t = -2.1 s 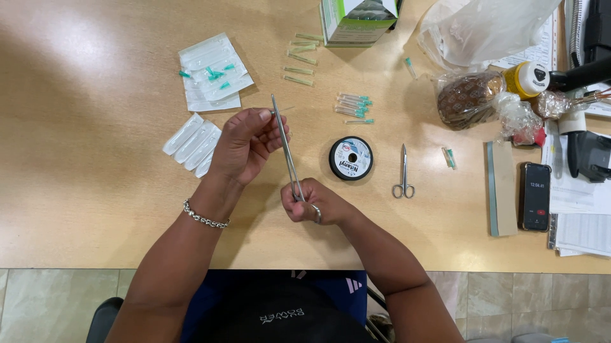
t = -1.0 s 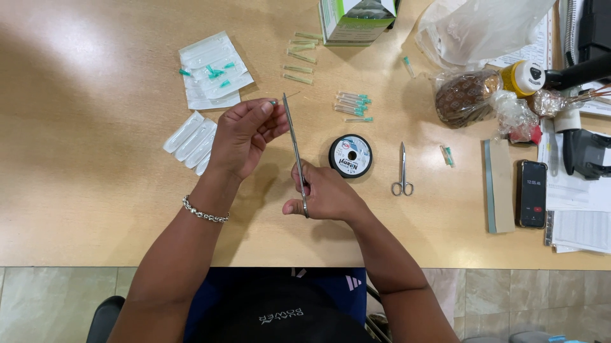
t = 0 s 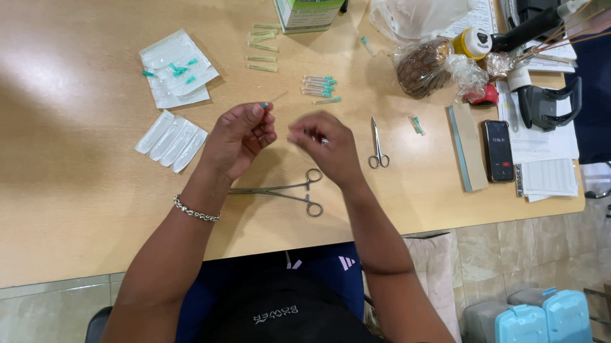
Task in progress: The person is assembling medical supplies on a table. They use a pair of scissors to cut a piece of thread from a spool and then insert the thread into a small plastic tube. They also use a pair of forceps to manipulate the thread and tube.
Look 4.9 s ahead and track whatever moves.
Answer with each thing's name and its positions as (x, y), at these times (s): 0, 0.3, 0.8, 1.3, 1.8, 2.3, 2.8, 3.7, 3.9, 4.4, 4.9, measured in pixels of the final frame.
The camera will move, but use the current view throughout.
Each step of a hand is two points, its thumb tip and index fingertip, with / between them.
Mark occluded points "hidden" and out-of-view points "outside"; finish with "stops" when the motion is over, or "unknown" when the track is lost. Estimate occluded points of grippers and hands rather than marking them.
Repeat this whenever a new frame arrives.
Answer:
thin metal needle: (278, 97) (290, 109) hidden hidden hidden hidden hidden (269, 152) (269, 156) (270, 162) (257, 128)
green plastic needle hub: (264, 105) (279, 114) (246, 93) hidden hidden hidden hidden hidden hidden hidden hidden
left hand: (260, 106)/(267, 105) (274, 115)/(277, 118) (240, 97)/(243, 95) outside (222, 79)/(214, 66) (279, 136)/(278, 129) (271, 123)/(267, 122) (266, 156)/(265, 152) (266, 159)/(264, 155) (265, 167)/(267, 148) (255, 136)/(249, 119)
right hand: (288, 138)/(292, 131) (276, 117)/(278, 110) (371, 91)/(375, 98) (418, 106)/(430, 93) (300, 113)/(299, 117) (271, 144)/(279, 147) (271, 139)/(278, 128) (274, 149)/(276, 151) (274, 152)/(276, 153) (271, 157)/(275, 157) (283, 139)/(282, 137)

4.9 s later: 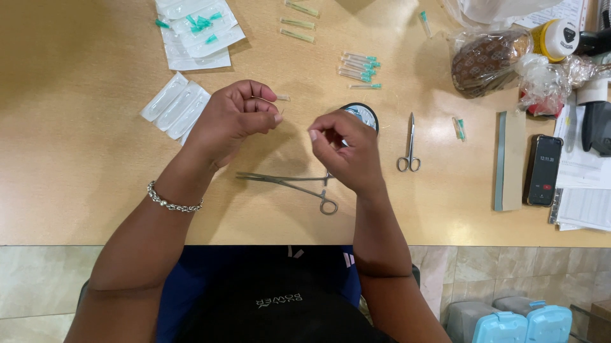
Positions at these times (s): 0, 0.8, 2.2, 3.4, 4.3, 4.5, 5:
thin metal needle: (282, 112) (298, 132) (302, 136) (302, 135) (302, 137) stops
left hand: (278, 123)/(274, 100) (292, 140)/(292, 116) (298, 141)/(291, 116) stops
right hand: (311, 132)/(310, 130) (311, 117)/(306, 116) (303, 128)/(303, 130) (310, 120)/(309, 123) (307, 124)/(306, 126) (309, 124)/(308, 125) (302, 128)/(305, 126)

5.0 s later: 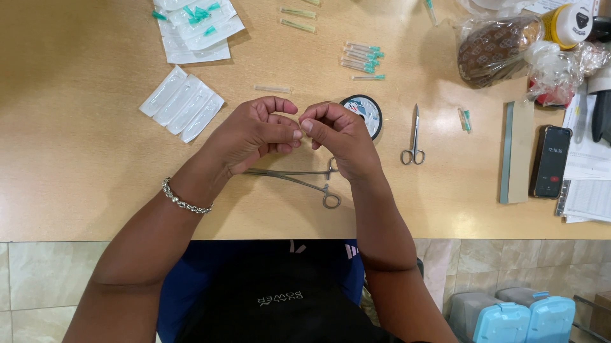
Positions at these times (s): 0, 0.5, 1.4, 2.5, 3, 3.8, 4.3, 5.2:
long steel forceps: (291, 178) (291, 178) (291, 178) (291, 178) (292, 179) (300, 186) (297, 160) (309, 159)
left hand: (300, 138)/(295, 113) (300, 136)/(294, 112) (300, 136)/(294, 110) (296, 131)/(290, 108) (276, 100)/(266, 81) (265, 85)/(251, 67) (287, 111)/(272, 88) (301, 136)/(289, 104)
right hand: (303, 122)/(306, 120) (306, 122)/(310, 126) (309, 118)/(307, 121) (315, 116)/(309, 113) (332, 196)/(327, 164) (331, 205)/(335, 187) (323, 224)/(272, 199) (355, 216)/(290, 201)

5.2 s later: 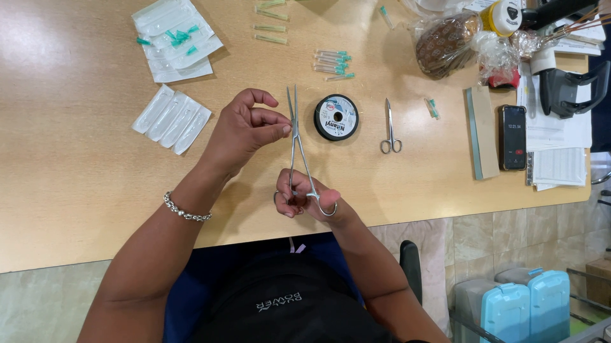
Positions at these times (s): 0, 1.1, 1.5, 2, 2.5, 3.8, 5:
thin metal needle: hidden hidden hidden (276, 100) (276, 102) (284, 116) (272, 110)
left hand: (289, 132)/(275, 105) (284, 132)/(272, 107) (287, 132)/(286, 124) (274, 110)/(275, 108) (274, 111)/(275, 107) (283, 123)/(283, 118) (269, 117)/(267, 111)
right hand: (347, 197)/(286, 196) (325, 194)/(307, 208) (322, 192)/(306, 205) (337, 204)/(284, 203) (337, 195)/(282, 200) (337, 178)/(299, 199) (308, 208)/(314, 202)

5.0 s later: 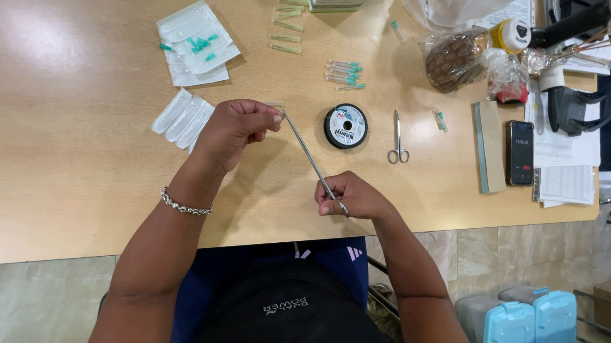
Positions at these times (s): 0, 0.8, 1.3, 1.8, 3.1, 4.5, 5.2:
thin metal needle: (284, 115) (288, 127) stops
left hand: (281, 122)/(280, 116) (284, 132)/(284, 124) (285, 135)/(285, 125) (285, 136)/(286, 124) (282, 136)/(285, 123) (286, 133)/(287, 122) (286, 133)/(287, 123)
right hand: (314, 212)/(320, 206) (319, 218)/(332, 208) (319, 211)/(335, 206) (318, 217)/(332, 211) stops

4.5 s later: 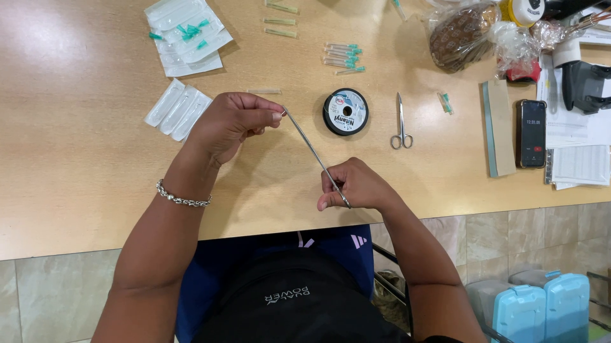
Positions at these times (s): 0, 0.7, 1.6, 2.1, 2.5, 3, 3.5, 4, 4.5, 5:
long steel forceps: (316, 157) (316, 156) (313, 159) (316, 169) (288, 149) stops
thin metal needle: (284, 113) (284, 114) (282, 114) hidden hidden hidden hidden (275, 122) hidden hidden
left hand: (282, 121)/(282, 109) (282, 121)/(282, 111) (280, 121)/(281, 109) (264, 102)/(265, 91) (259, 91)/(260, 87) (280, 108)/(281, 106) (284, 112)/(286, 107) (282, 113)/(287, 107) (262, 82)/(262, 71) (284, 129)/(291, 113)
right hand: (314, 208)/(331, 198) (314, 209)/(330, 198) (309, 214)/(327, 195) (342, 205)/(348, 162) (312, 153)/(311, 132) (288, 92)/(283, 91) (294, 87)/(292, 90) (292, 91)/(285, 90) (274, 109)/(275, 105) (298, 98)/(291, 98)

